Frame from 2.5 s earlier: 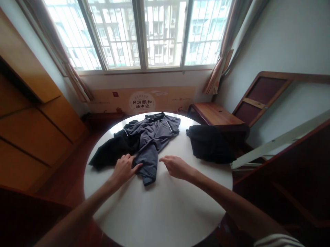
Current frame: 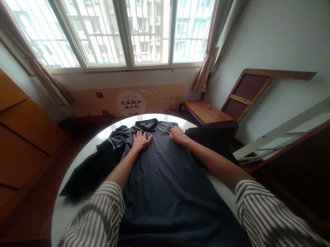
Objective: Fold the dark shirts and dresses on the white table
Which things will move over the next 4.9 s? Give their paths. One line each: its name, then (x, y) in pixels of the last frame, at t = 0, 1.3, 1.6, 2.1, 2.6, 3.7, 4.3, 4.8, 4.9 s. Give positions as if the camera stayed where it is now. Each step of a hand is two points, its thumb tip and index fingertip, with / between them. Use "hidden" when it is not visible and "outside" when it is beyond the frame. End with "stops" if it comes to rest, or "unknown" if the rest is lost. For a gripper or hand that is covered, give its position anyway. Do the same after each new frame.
dark gray polo shirt with white trim: (160, 172) (156, 169) (157, 172) (157, 171) (152, 173) (152, 171) (154, 170) (154, 171) (154, 173)
right hand: (170, 134)/(171, 131) (112, 245)/(105, 211) outside/(97, 235) outside/(98, 244) (156, 139)/(154, 135) (154, 135)/(155, 129) (154, 132)/(155, 127) (224, 229)/(207, 217) (232, 224)/(211, 217)

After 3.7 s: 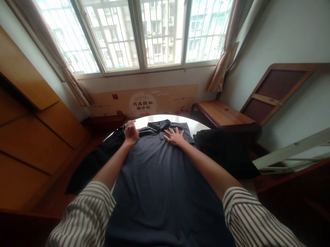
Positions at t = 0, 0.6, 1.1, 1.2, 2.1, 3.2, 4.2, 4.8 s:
dark gray polo shirt with white trim: (161, 172) (163, 170) (163, 171) (163, 173) (166, 176) (164, 171) (163, 170) (163, 176)
left hand: (135, 130)/(134, 122) (150, 132)/(150, 128) outside/(133, 226) (119, 241)/(132, 227) (142, 137)/(140, 133) (137, 127)/(138, 125) (147, 130)/(146, 125) (135, 244)/(142, 228)
right hand: (164, 136)/(165, 130) (164, 133)/(165, 128) (238, 242)/(219, 225) (248, 238)/(223, 227) outside/(131, 245) (170, 131)/(171, 135) (167, 126)/(170, 122) unknown

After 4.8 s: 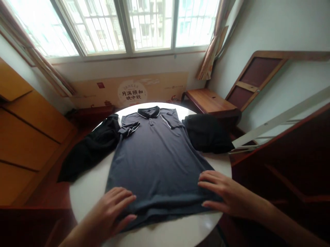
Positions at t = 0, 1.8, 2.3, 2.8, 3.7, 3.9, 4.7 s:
dark gray polo shirt with white trim: (155, 156) (155, 171) (156, 167) (155, 164) (157, 158) (155, 158) (152, 155)
left hand: (131, 211)/(137, 199) (101, 213)/(105, 206) (184, 147)/(184, 148) (184, 145)/(187, 142) (144, 115)/(143, 111) (131, 117)/(127, 115) (161, 139)/(164, 135)

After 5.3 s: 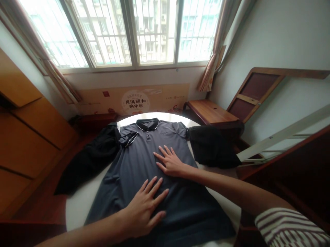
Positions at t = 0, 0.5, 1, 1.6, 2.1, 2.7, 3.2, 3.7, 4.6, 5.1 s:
dark gray polo shirt with white trim: (153, 168) (157, 168) (155, 169) (154, 168) (154, 168) (152, 169) (152, 172) (153, 173) (152, 177) (153, 176)
left hand: (162, 208)/(168, 185) (156, 132)/(155, 130) (179, 140)/(177, 133) (176, 138)/(175, 140) (174, 139)/(176, 136) (171, 135)/(171, 135) (143, 211)/(139, 212) outside (112, 183)/(119, 177) (131, 142)/(133, 141)
right hand: (158, 162)/(154, 152) (174, 127)/(175, 121) unknown

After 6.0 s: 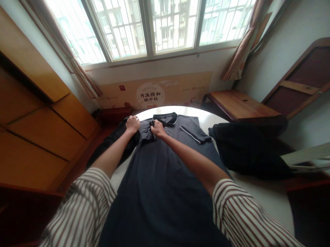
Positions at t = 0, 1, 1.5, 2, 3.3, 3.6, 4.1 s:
dark gray polo shirt with white trim: (165, 165) (170, 173) (173, 182) (180, 189) (172, 146) (171, 146) (171, 165)
left hand: (138, 121)/(138, 120) (139, 147)/(146, 138) outside (72, 215)/(91, 201) (142, 172)/(147, 167) (131, 165)/(141, 162) (120, 190)/(130, 188)
right hand: (153, 126)/(152, 123) outside/(232, 246) outside outside/(321, 217) (209, 171)/(206, 166) (220, 166)/(210, 164) (237, 193)/(229, 197)

